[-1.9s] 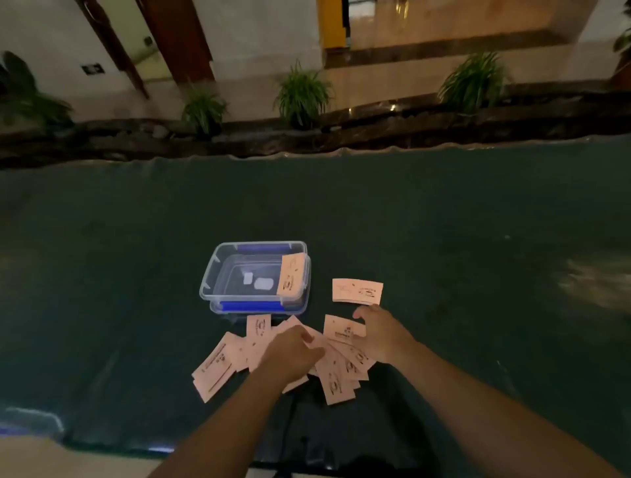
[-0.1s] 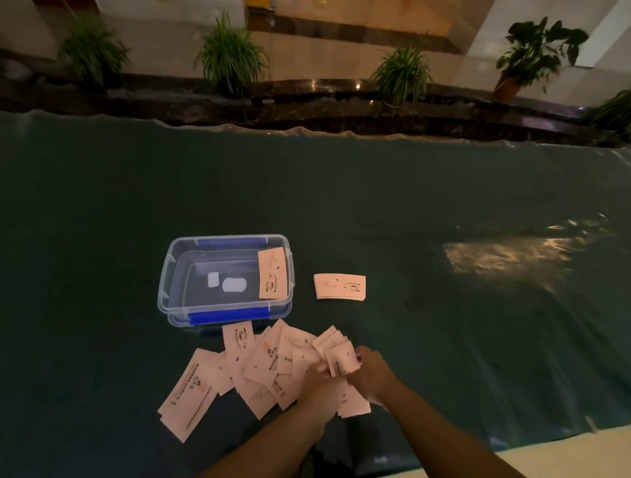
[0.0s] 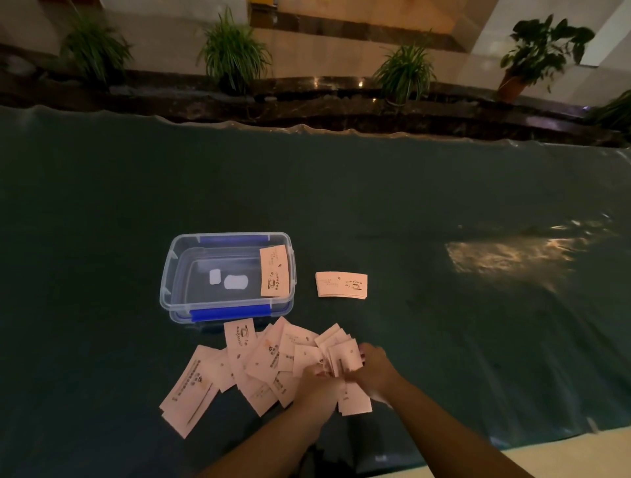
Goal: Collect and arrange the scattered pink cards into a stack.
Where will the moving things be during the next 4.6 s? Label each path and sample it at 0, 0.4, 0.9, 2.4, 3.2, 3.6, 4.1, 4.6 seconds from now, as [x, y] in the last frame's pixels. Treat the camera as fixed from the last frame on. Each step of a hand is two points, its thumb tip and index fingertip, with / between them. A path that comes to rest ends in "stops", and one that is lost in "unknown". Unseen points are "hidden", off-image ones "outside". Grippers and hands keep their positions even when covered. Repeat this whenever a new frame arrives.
bunch of pink cards: [341, 363] [316, 361] [325, 364] [317, 347] [334, 369] [312, 382] [295, 391] [318, 391]
left hand: [340, 387]/[337, 380] [331, 386]/[327, 375] [329, 391]/[328, 377] [311, 360]/[309, 354] [288, 405]/[272, 359] [265, 394]/[259, 351] [250, 370]/[246, 337] [278, 359]/[267, 340]
right hand: [344, 373]/[353, 353] [328, 376]/[323, 347] [328, 372]/[329, 347] [318, 343]/[319, 332] [332, 367]/[335, 348] [312, 385]/[303, 360] [296, 406]/[282, 365] [332, 411]/[315, 381]

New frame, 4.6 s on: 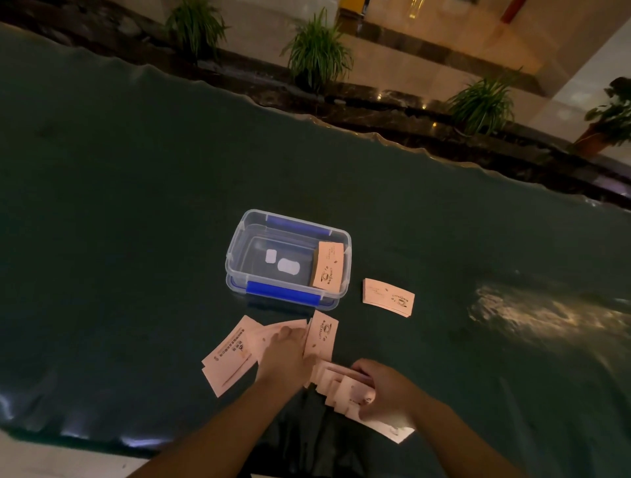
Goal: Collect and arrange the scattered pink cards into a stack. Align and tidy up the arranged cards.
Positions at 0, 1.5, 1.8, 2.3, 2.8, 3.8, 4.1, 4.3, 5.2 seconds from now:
bunch of pink cards: [350, 392] [354, 383] [351, 374] [315, 355] [298, 357] [295, 372] [298, 365] [290, 360] [341, 312]
left hand: [315, 351]/[306, 330] [325, 370]/[322, 365] [345, 383]/[343, 368] [318, 369]/[325, 367] [295, 379]/[300, 371] [285, 361]/[288, 367] [280, 347]/[300, 362] [298, 355]/[292, 350] [349, 308]/[344, 300]
right hand: [361, 416]/[348, 382] [361, 385]/[355, 372] [352, 370]/[352, 358] [309, 361]/[314, 336] [296, 367]/[288, 319] [305, 379]/[314, 339] [304, 369]/[312, 334] [295, 360]/[304, 325] [378, 326]/[365, 318]

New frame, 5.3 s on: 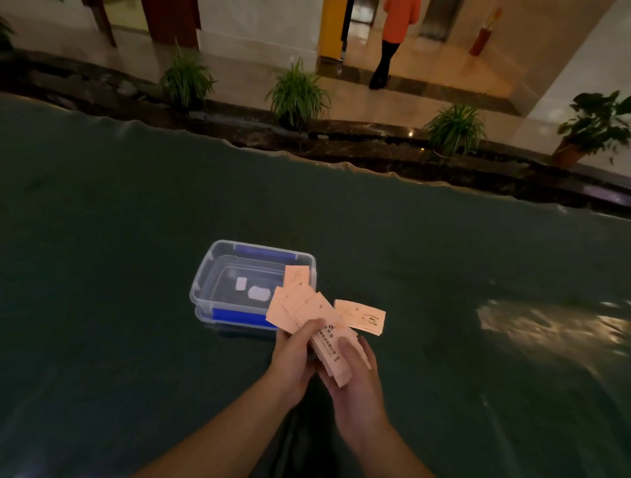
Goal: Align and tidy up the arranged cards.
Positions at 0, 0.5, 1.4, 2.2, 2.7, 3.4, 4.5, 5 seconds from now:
bunch of pink cards: [315, 327] [378, 317] [362, 312] [381, 360] [368, 327] [354, 338] [354, 331] [373, 334]
left hand: [325, 326]/[314, 314] [381, 324]/[364, 310] [363, 308]/[350, 310] [391, 363]/[385, 358] [374, 363]/[359, 312] [371, 374]/[338, 302] [362, 362]/[351, 316] [364, 361]/[350, 316]
right hand: [334, 342]/[346, 332] [395, 323]/[402, 313] [376, 306]/[382, 308] [388, 379]/[375, 357] [355, 362]/[363, 316] [346, 374]/[358, 310] [360, 364]/[372, 317] [382, 363]/[383, 329]

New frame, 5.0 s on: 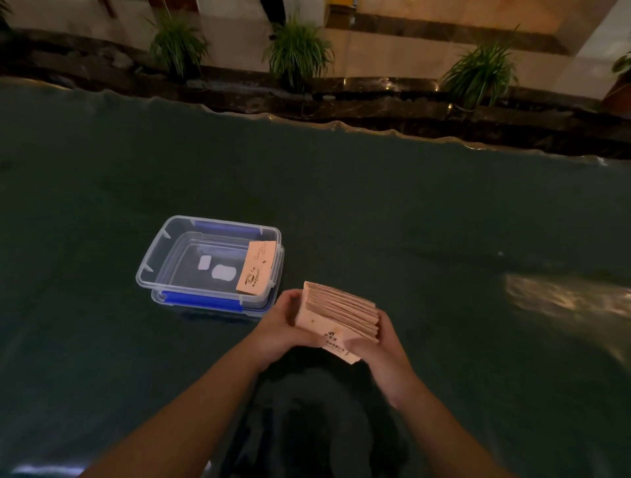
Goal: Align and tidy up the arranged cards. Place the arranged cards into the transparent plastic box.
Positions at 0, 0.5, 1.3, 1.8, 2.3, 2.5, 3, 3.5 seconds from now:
bunch of pink cards: [337, 318] [332, 322] [332, 323] [334, 325] [333, 299] [312, 278] [222, 234] [204, 244]
left hand: [322, 350]/[313, 299] [321, 354]/[305, 293] [323, 351]/[313, 300] [325, 353]/[310, 300] [319, 329]/[311, 282] [302, 297]/[302, 262] [211, 232]/[222, 228] [199, 236]/[207, 237]
right hand: [344, 352]/[352, 313] [340, 353]/[365, 293] [344, 350]/[361, 302] [343, 352]/[359, 310] [333, 342]/[344, 299] [309, 320]/[325, 283] [228, 250]/[238, 229] [202, 248]/[219, 237]

